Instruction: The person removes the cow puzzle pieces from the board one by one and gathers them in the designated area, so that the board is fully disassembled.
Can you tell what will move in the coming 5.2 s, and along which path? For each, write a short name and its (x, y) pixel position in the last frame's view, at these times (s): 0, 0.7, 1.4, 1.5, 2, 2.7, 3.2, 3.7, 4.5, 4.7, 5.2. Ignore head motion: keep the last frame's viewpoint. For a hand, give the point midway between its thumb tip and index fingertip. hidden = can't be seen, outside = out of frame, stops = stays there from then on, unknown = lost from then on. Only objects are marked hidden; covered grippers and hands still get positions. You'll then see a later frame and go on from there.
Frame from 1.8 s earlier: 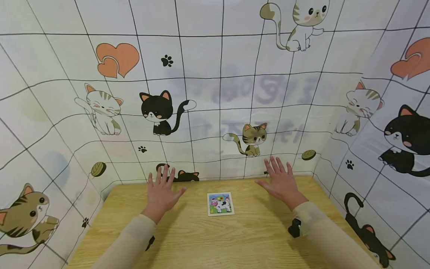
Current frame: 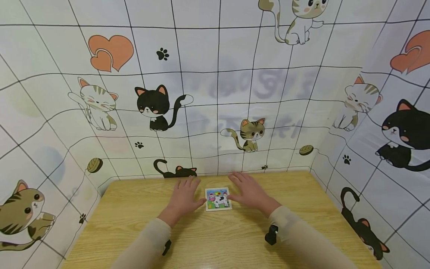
left hand: (205, 190) (211, 195) stops
right hand: (230, 186) (222, 190) (214, 194) (213, 194) stops

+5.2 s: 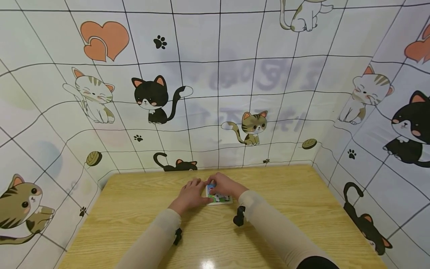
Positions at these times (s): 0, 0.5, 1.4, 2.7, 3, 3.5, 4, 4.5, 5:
blue and pink corner puzzle piece: (211, 186) (211, 186) (212, 185) (213, 186) (213, 186) (214, 186) (217, 184) (223, 179) (231, 178)
right hand: (211, 189) (211, 189) (211, 188) (214, 188) (215, 188) (215, 188) (219, 185) (225, 181) (234, 180)

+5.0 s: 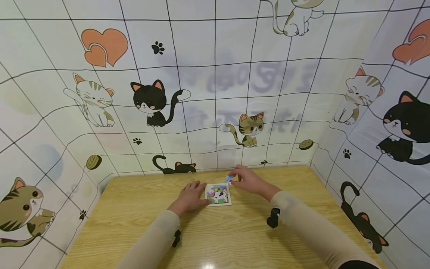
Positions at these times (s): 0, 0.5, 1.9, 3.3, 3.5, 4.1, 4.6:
blue and pink corner puzzle piece: (229, 179) (236, 178) (243, 176) (242, 183) stops
right hand: (232, 181) (238, 180) (246, 176) (247, 184) stops

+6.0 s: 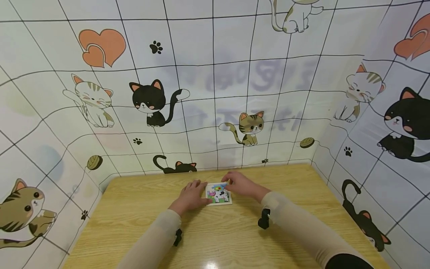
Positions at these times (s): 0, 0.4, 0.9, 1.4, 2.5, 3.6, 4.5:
right hand: (226, 185) (220, 187) (217, 190) (217, 190) (218, 189) (219, 192) (222, 190)

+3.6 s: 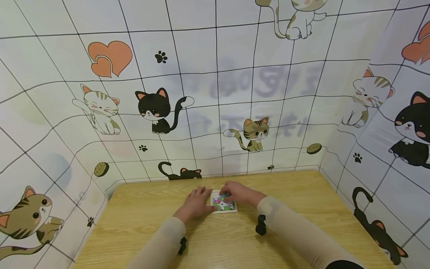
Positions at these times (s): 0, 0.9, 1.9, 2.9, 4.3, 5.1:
blue and yellow edge puzzle piece: (224, 194) (227, 194) (238, 187) (252, 180) (261, 179) (260, 186)
right hand: (224, 199) (227, 197) (237, 190) (252, 182) (262, 180) (262, 188)

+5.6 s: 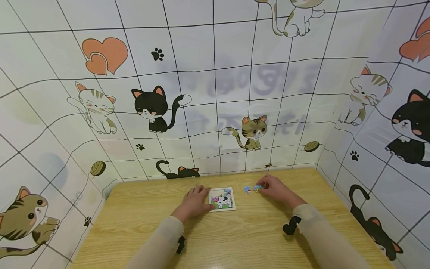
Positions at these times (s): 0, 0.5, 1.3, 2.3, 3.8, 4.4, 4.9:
right hand: (260, 189) (260, 189) (260, 188) (245, 191) (227, 196) stops

